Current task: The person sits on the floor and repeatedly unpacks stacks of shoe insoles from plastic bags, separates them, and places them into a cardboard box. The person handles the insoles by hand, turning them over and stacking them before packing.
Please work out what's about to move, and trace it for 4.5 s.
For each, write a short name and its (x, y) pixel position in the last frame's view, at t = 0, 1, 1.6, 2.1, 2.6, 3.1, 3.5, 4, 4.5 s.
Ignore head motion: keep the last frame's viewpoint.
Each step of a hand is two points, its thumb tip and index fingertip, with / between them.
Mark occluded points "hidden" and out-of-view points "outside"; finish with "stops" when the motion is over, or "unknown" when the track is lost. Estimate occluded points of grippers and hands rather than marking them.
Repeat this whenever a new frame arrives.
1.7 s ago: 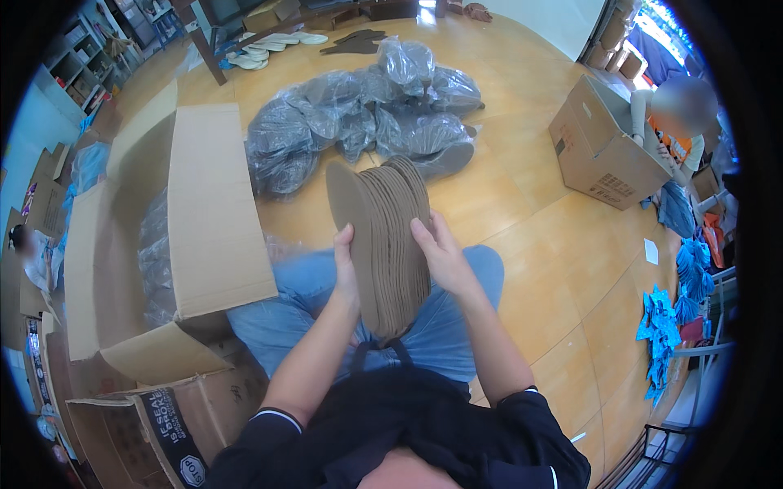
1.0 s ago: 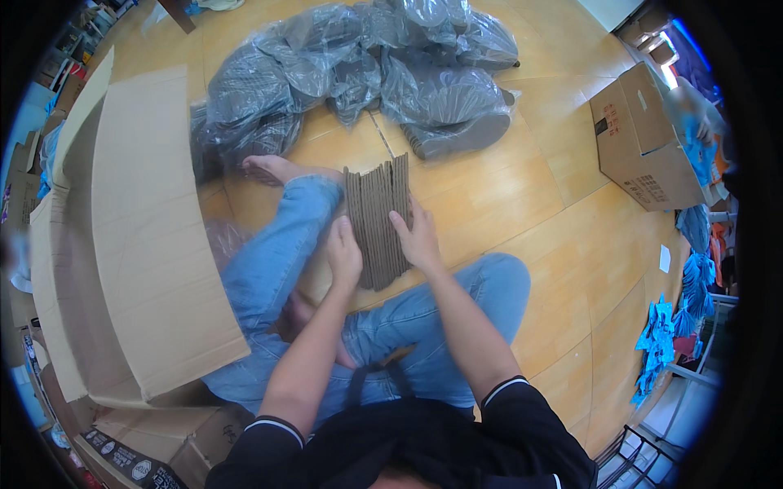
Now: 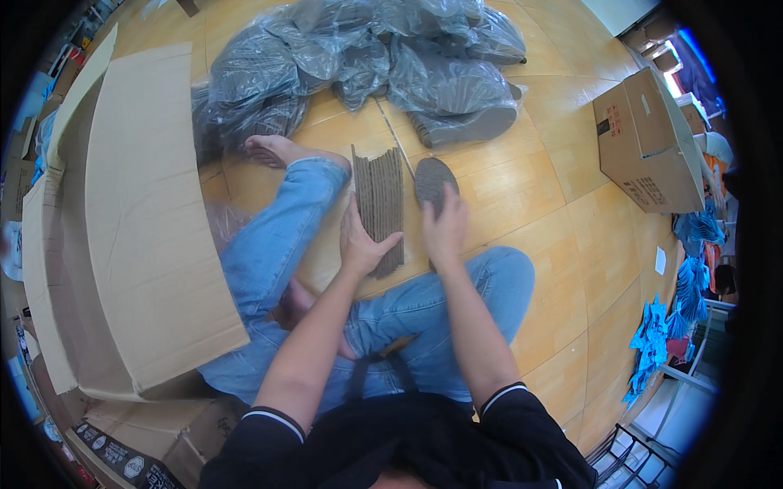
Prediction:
stack of brown insoles: (379, 208) (349, 196) (423, 208) (434, 209) (412, 210) (437, 193) (334, 263) (330, 271) (323, 260)
smaller stack of brown insoles: (436, 202) (366, 285) stops
left hand: (398, 236)/(349, 194) (367, 212)/(324, 181) (415, 255)/(388, 197) (374, 224)/(365, 210) (391, 227)/(363, 208) (335, 208)/(356, 182) (280, 272)/(321, 230) (288, 275)/(323, 231) (294, 268)/(309, 226)
right hand: (423, 212)/(450, 185) (389, 235)/(403, 204) (417, 218)/(441, 180) (452, 194)/(460, 187) (425, 197)/(440, 196) (456, 202)/(445, 158) (354, 285)/(372, 225) (422, 240)/(440, 194) (454, 221)/(476, 165)

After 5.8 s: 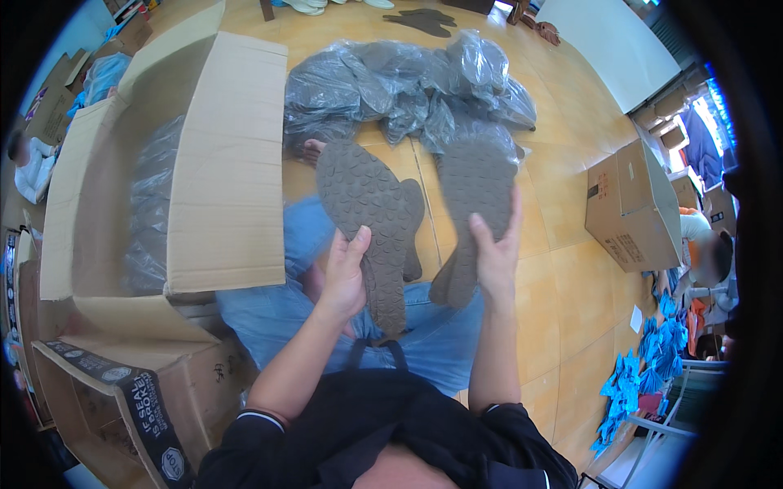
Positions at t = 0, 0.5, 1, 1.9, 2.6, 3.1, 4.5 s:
stack of brown insoles: (371, 220) (454, 217) (408, 231) (456, 237) (410, 235) (456, 209) (476, 224)
smaller stack of brown insoles: (414, 218) (414, 218) (414, 218) (414, 218) (414, 218) (414, 218) (388, 225)
left hand: (366, 228)/(369, 206) (358, 223)/(371, 208) (372, 222)/(379, 206) (371, 224)/(364, 199) (399, 255)/(385, 216) (395, 227)/(383, 213) (368, 244)/(392, 220)
right hand: (471, 220)/(506, 188) (453, 223)/(499, 195) (431, 237)/(470, 204) (460, 233)/(476, 213) (422, 239)/(455, 217) (463, 206)/(474, 207) (395, 248)/(414, 219)

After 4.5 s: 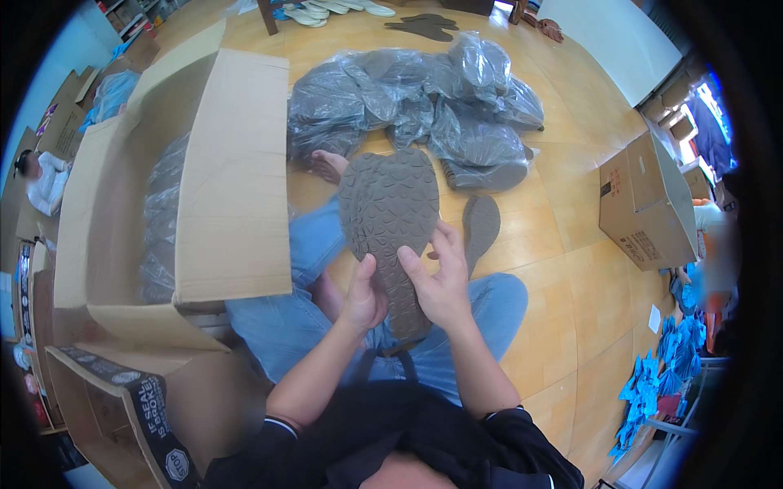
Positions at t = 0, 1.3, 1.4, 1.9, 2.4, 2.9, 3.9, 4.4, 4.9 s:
smaller stack of brown insoles: (391, 232) (371, 250) (373, 249) (378, 247) (380, 246) (419, 247) (455, 248) (450, 259) (442, 257)
single brown insole: hidden hidden hidden hidden hidden hidden (341, 217) (329, 234) (225, 209)
left hand: (370, 252)/(396, 227) (351, 262)/(361, 237) (355, 261)/(365, 237) (367, 266)/(380, 242) (374, 255)/(375, 237) (378, 248)/(381, 233) (299, 237)/(357, 222) (302, 221)/(329, 215) (307, 238)/(286, 209)
right hand: (398, 255)/(417, 225) (446, 235)/(479, 197) (447, 237)/(481, 198) (438, 241)/(472, 205) (436, 246)/(484, 216) (428, 249)/(476, 212) (447, 249)/(473, 221) (442, 260)/(466, 232) (434, 260)/(457, 236)

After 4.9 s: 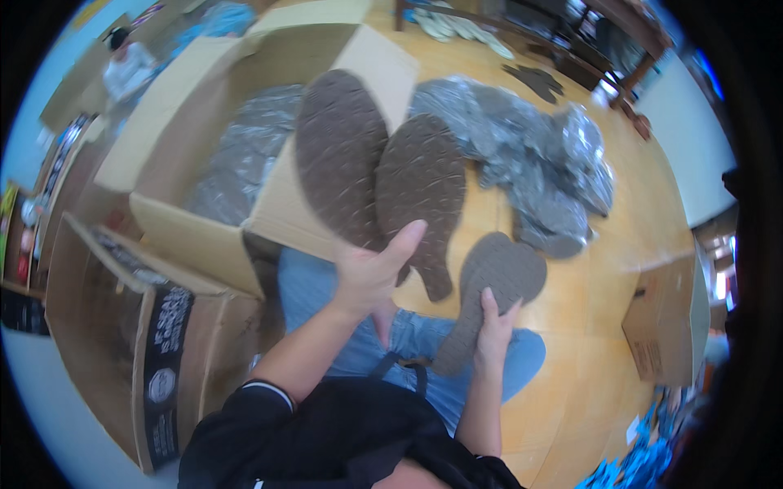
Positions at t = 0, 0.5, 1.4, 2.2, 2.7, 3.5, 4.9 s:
stack of brown insoles: hidden hidden (536, 283) (499, 290) (477, 262) (494, 270) (551, 282)
smaller stack of brown insoles: (492, 293) (487, 284) (474, 276) (465, 260) hidden hidden hidden
single brown insole: (346, 165) (85, 367) hidden hidden hidden hidden hidden
clear plastic bag: hidden hidden hidden (375, 193) (375, 193) (375, 193) (470, 166)
left hand: (418, 224)/(407, 192) (145, 185)/(186, 174) (454, 262)/(461, 255) (462, 276)/(463, 244) (473, 285)/(454, 253) (485, 247)/(483, 226) (445, 199)/(445, 171)
right hand: (490, 292)/(513, 280) (488, 278)/(508, 266) (482, 284)/(508, 276) (512, 276)/(527, 284) (477, 246)/(511, 233) (488, 303)/(508, 256) (546, 292)/(568, 273)

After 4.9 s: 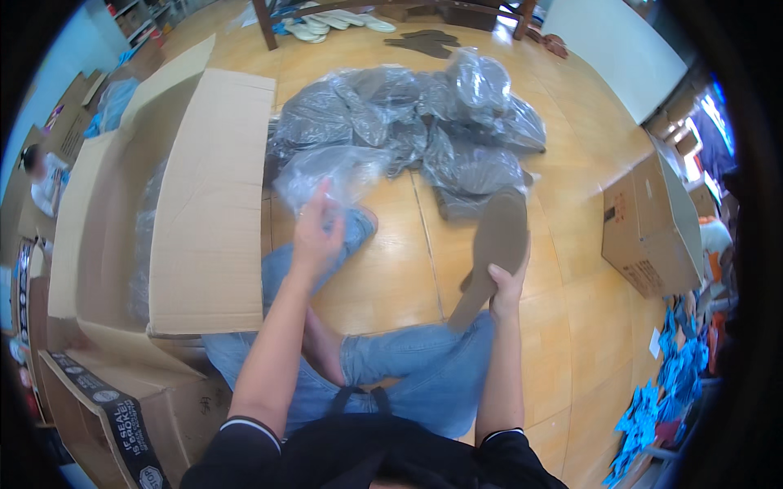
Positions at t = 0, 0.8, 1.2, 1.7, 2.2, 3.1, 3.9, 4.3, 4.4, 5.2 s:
stack of brown insoles: (494, 254) (488, 350) (491, 352) (470, 366) (426, 349) (452, 342) (491, 396) (456, 384) (456, 382) (459, 348)
clear plastic bag: (330, 178) (375, 303) (362, 286) (390, 320) (387, 246) (422, 283) (442, 334) (461, 313) (464, 310) (499, 292)
left hand: (336, 217)/(324, 188) (356, 244)/(358, 235) (319, 218)/(322, 218) (386, 268)/(411, 261) (394, 270)/(429, 247) (367, 296)/(415, 261) (429, 368)/(466, 305) (405, 359)/(446, 314) (403, 352)/(440, 313) (440, 281)/(451, 269)
right hand: (488, 271)/(512, 237) (513, 368)/(493, 334) (516, 365)/(496, 334) (500, 392)/(476, 342) (429, 358)/(447, 307) (456, 355)/(483, 307) (505, 426)/(504, 357) (460, 394)/(484, 339) (461, 387)/(488, 338) (479, 357)/(461, 330)

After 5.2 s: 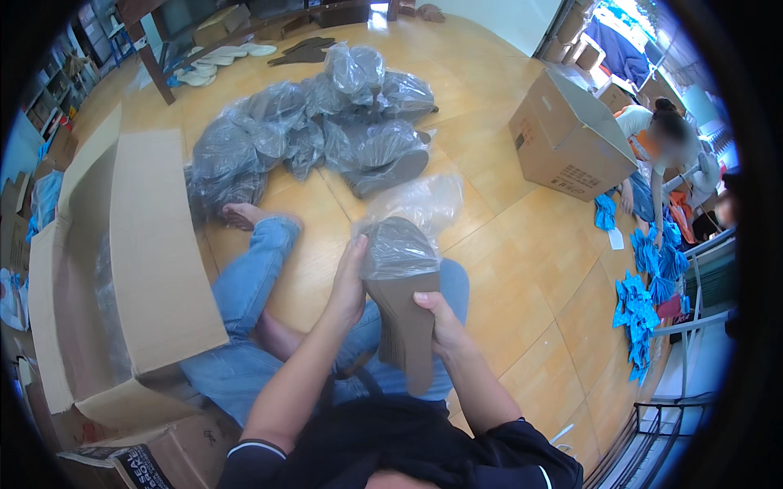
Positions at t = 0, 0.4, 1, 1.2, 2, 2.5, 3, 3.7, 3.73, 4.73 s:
stack of brown insoles: (403, 293) (406, 296) (388, 301) (386, 299) (392, 300) (348, 301) (350, 270) (345, 269) (344, 268) (337, 266)
clear plastic bag: (409, 226) (413, 239) (380, 244) (382, 239) (385, 236) (337, 240) (342, 225) (342, 217) (341, 216) (335, 256)
left hand: (360, 241)/(372, 232) (368, 265)/(356, 245) (334, 270)/(331, 261) (327, 260)/(321, 257) (333, 300)/(330, 290) (314, 275)/(291, 244) (328, 266)/(307, 240) (317, 261)/(316, 265) (317, 260)/(316, 265) (322, 323)/(319, 322)
right hand: (421, 292)/(399, 278) (422, 294)/(397, 289) (425, 289)/(390, 287) (426, 291)/(386, 287) (423, 307)/(384, 293) (350, 326)/(379, 256) (336, 277)/(382, 228) (349, 237)/(357, 224) (348, 234)/(354, 226) (370, 279)/(370, 268)

